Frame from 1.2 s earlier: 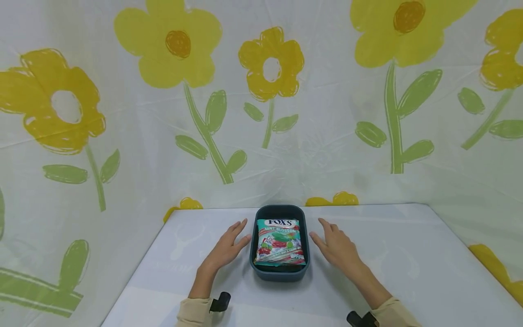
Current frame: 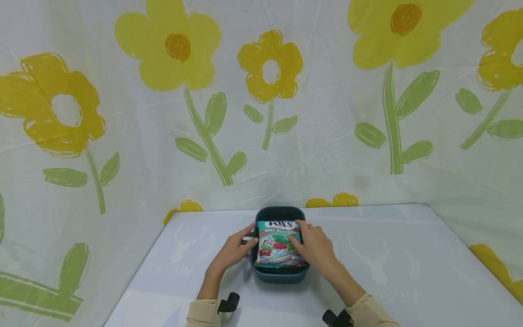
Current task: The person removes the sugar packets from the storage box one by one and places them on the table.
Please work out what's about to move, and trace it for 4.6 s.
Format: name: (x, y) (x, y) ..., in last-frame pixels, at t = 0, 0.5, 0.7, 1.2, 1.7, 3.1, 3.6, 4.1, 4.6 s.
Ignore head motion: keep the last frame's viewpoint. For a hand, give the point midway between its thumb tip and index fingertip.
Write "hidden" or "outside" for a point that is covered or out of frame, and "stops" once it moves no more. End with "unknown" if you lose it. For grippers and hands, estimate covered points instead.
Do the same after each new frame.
right hand: (292, 231) (290, 234) (288, 234) (287, 235) (284, 231) (284, 225) (284, 222) (286, 222) (291, 222)

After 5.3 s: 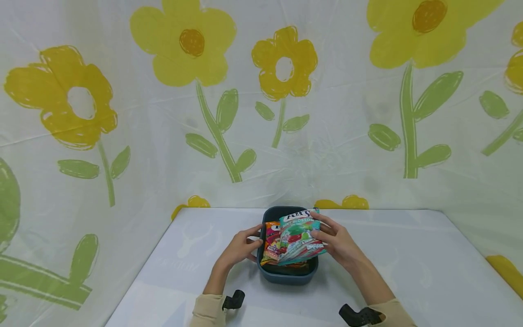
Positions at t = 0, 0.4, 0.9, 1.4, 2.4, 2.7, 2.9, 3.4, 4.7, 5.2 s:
teal Fox's mint candy packet: (300, 236) (308, 234) (318, 230) (330, 226) (343, 227) (339, 232) (336, 233) stops
right hand: (311, 222) (320, 221) (331, 218) (344, 214) (354, 216) (348, 220) (345, 221) (346, 219) (344, 229) (347, 231)

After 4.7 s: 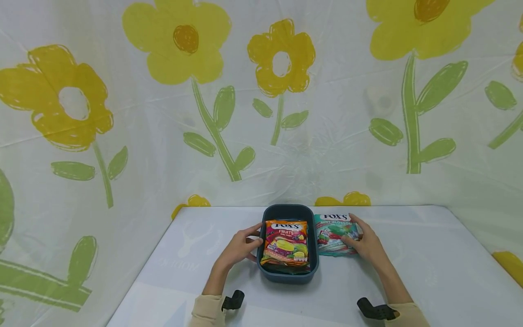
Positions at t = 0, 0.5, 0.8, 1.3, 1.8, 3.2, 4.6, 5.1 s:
right hand: (346, 227) (348, 229) (346, 235) (346, 244) (338, 244) (294, 236) (288, 240) (293, 233)

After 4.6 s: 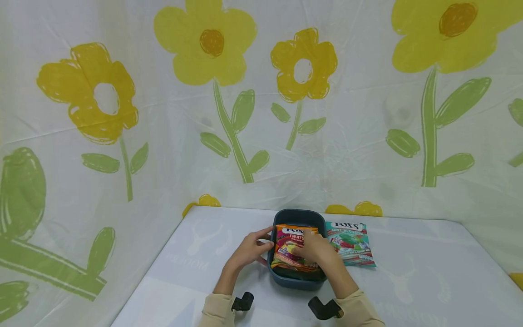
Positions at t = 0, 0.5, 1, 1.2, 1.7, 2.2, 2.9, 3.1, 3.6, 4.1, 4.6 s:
orange Fox's fruit candy packet: (295, 248) (295, 247) (295, 245) (294, 244) (295, 244) (293, 241) (292, 240) (292, 240) (295, 242) (301, 244) (312, 242)
right hand: (299, 244) (304, 237) (301, 231) (297, 231) (296, 231) (298, 225) (298, 225) (300, 224) (304, 227) (311, 229) (325, 229)

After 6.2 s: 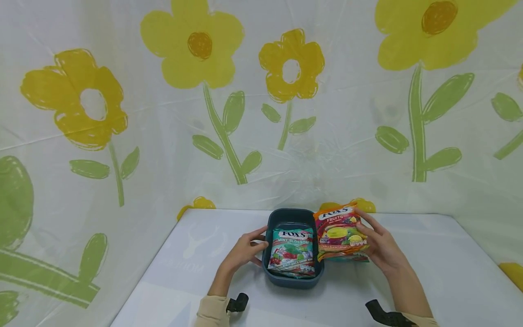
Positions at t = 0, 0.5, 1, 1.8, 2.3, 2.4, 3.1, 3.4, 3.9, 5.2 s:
orange Fox's fruit candy packet: (340, 232) (350, 229) (365, 226) (383, 230) (387, 233) (386, 235) (384, 236) stops
right hand: (356, 217) (368, 215) (385, 215) (406, 220) (407, 225) (407, 226) (405, 226) (403, 224) (404, 228) (401, 239)

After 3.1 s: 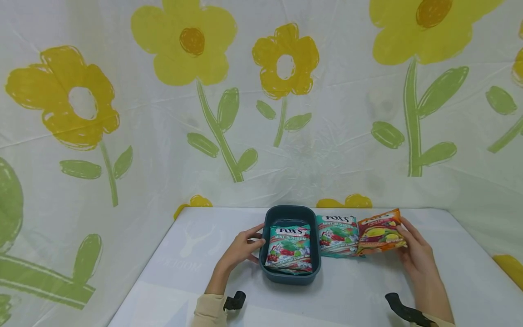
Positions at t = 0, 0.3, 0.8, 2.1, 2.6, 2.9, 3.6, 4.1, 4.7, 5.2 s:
right hand: (401, 222) (399, 220) (401, 223) (397, 234) (395, 235) (388, 236) (375, 238) (359, 238) (347, 239) (332, 236)

